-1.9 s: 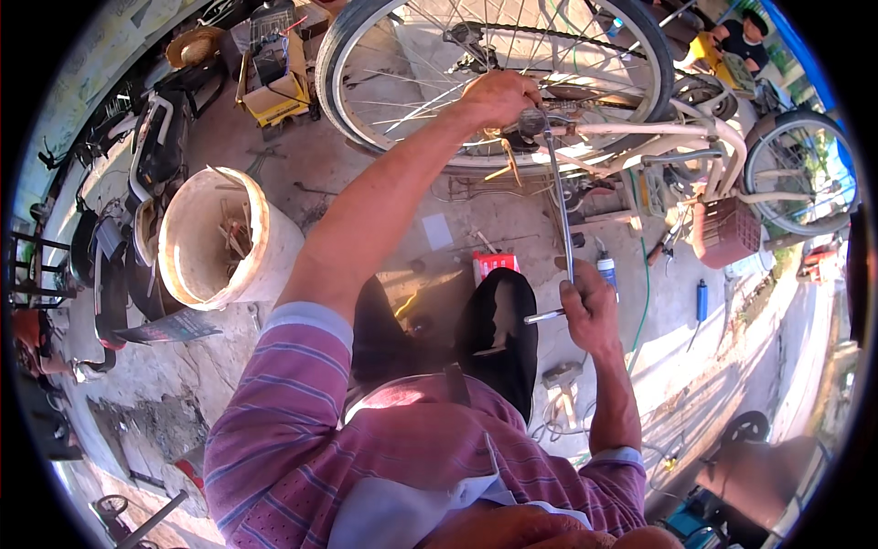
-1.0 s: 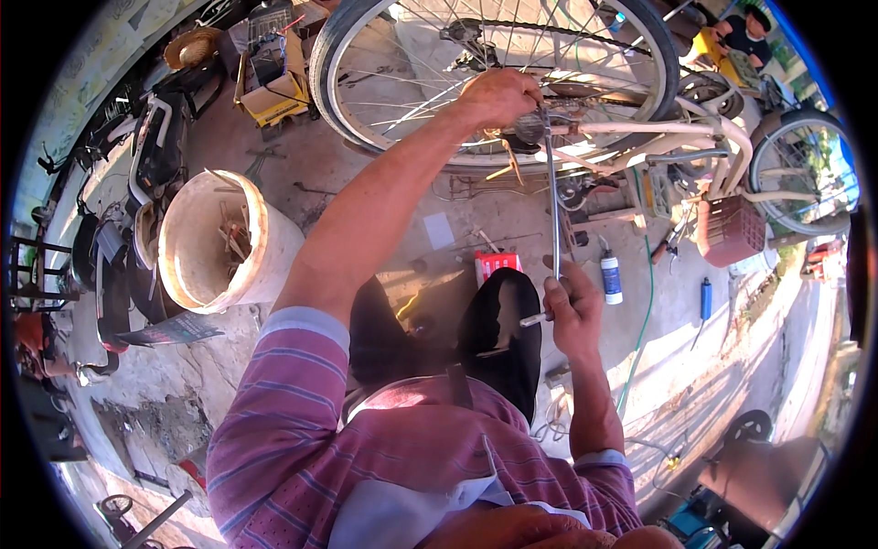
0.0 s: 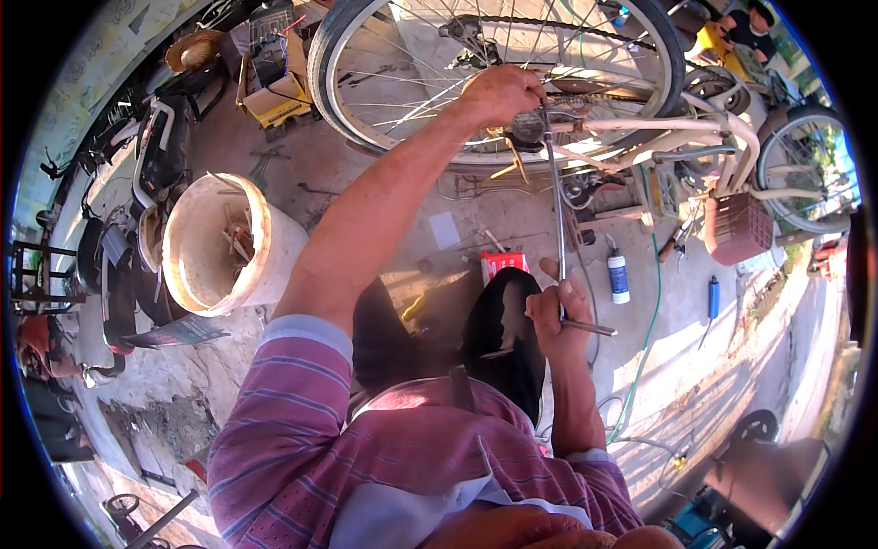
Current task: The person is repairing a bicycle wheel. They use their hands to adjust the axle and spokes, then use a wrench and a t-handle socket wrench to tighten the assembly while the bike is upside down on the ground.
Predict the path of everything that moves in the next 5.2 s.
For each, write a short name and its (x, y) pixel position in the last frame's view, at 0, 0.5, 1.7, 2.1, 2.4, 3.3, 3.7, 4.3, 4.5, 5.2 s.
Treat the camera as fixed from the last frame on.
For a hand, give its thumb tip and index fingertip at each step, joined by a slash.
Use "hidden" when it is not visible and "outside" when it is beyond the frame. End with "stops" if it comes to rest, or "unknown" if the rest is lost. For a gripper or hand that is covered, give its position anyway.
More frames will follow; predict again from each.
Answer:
T-handle socket wrench: (558, 217) (557, 216) (551, 213) (553, 209) (552, 211) (569, 233) (579, 265) (536, 237) (528, 231) (521, 200)
black bicycle kickstand: (527, 124) (526, 124) (526, 132) (521, 135) (515, 140) (554, 125) (550, 111) (545, 108) (547, 168) (547, 168)
left hand: (532, 98)/(539, 95) (536, 104)/(537, 98) (534, 104)/(538, 99) (531, 100)/(540, 100) (529, 99)/(539, 100) (540, 102)/(539, 96) (541, 99)/(541, 92) (532, 109)/(542, 80) (432, 139)/(442, 116) (393, 208)/(385, 207)
right hand: (573, 284)/(544, 262) (557, 280)/(544, 262) (542, 278)/(550, 262) (542, 279)/(551, 264) (542, 279)/(538, 263) (563, 295)/(564, 279) (593, 305)/(578, 307) (526, 237)/(535, 245) (523, 235)/(530, 237) (525, 215)/(536, 220)

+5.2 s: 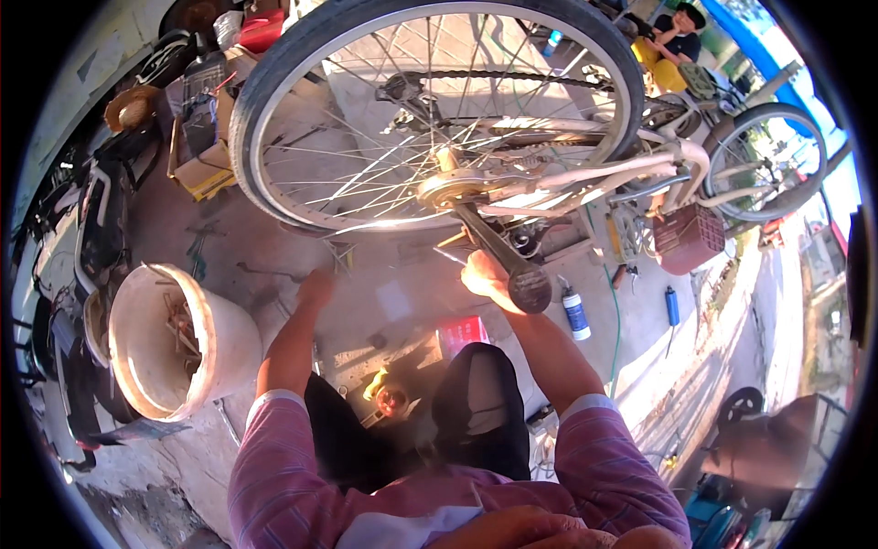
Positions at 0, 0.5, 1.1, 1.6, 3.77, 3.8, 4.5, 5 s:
T-handle socket wrench: (464, 258) (462, 253) (458, 254) (459, 259) (495, 323) (501, 323) (563, 297) (565, 287)
black bicycle kickstand: (497, 250) (497, 250) (497, 250) (497, 250) (497, 250) (497, 250) (426, 211) (424, 209)
yellow-handled pliers: (338, 255) (337, 254) (334, 261) (331, 285) (331, 292) stops
left hand: (331, 280)/(323, 279) (330, 263)/(318, 256) (325, 272)/(315, 265) (315, 313)/(308, 310) (452, 239)/(439, 184) (454, 240)/(440, 184) (472, 227)/(457, 196) (472, 225)/(458, 196)
right hand: (470, 273)/(482, 277) (474, 277)/(477, 280) (464, 267)/(467, 273) (464, 267)/(469, 273) (513, 330)/(501, 335) (526, 337)/(511, 340) (570, 331)/(561, 314) (577, 326)/(564, 310)

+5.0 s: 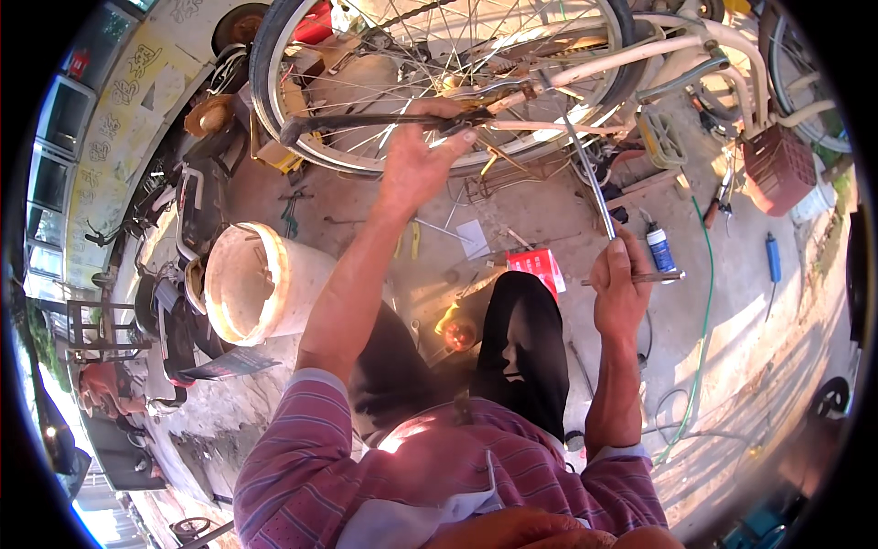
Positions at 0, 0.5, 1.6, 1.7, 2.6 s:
T-handle socket wrench: (597, 196) (552, 231) (602, 288) (598, 304) (593, 303)
black bicycle kickstand: (373, 119) (369, 121) (332, 115) (330, 113) (357, 97)
left hand: (471, 136)/(454, 113) (473, 137)/(453, 112) (468, 131)/(446, 107) (456, 121)/(446, 105) (442, 112)/(436, 85)
right hand: (613, 241)/(601, 224) (592, 295)/(590, 272) (623, 326)/(617, 314) (614, 336)/(609, 326) (608, 346)/(610, 343)

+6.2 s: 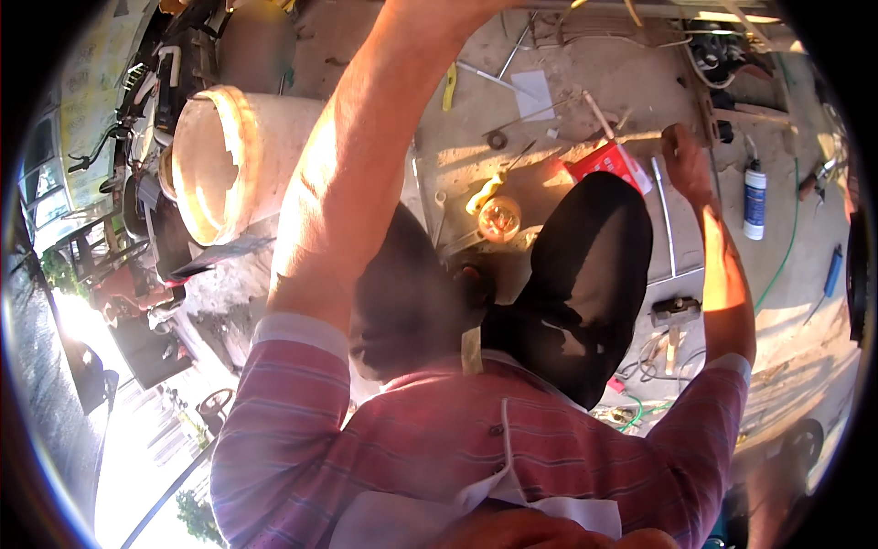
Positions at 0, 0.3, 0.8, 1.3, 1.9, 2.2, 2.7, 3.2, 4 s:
small yellow oil bottle with long spout: (484, 194) (484, 194) (484, 194) (493, 189) (512, 149) (530, 180) (544, 162) stops
thin metal rod: hidden (670, 150) (671, 186) (687, 158) (646, 123) (749, 196) (791, 176) (777, 183) (767, 166)
right hand: (663, 145)/(665, 138) (680, 188)/(678, 183) (664, 229)/(661, 228) (702, 258)/(696, 246) (684, 243)/(682, 217) (735, 292)/(742, 239) (790, 282)/(800, 216) (781, 275)/(794, 211) (774, 261)/(785, 204)

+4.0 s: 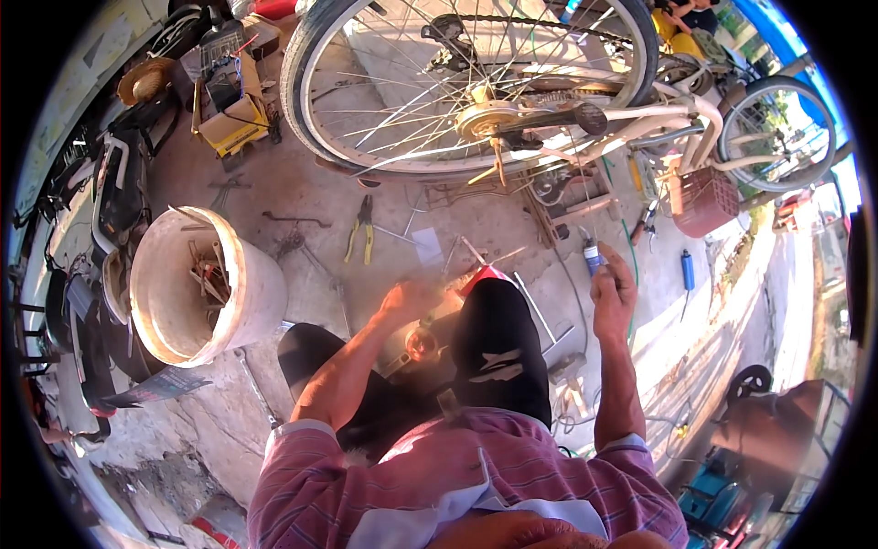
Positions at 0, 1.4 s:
thin metal rod: (584, 236) (568, 155)
right hand: (603, 274)/(599, 247) (574, 190)/(568, 165)

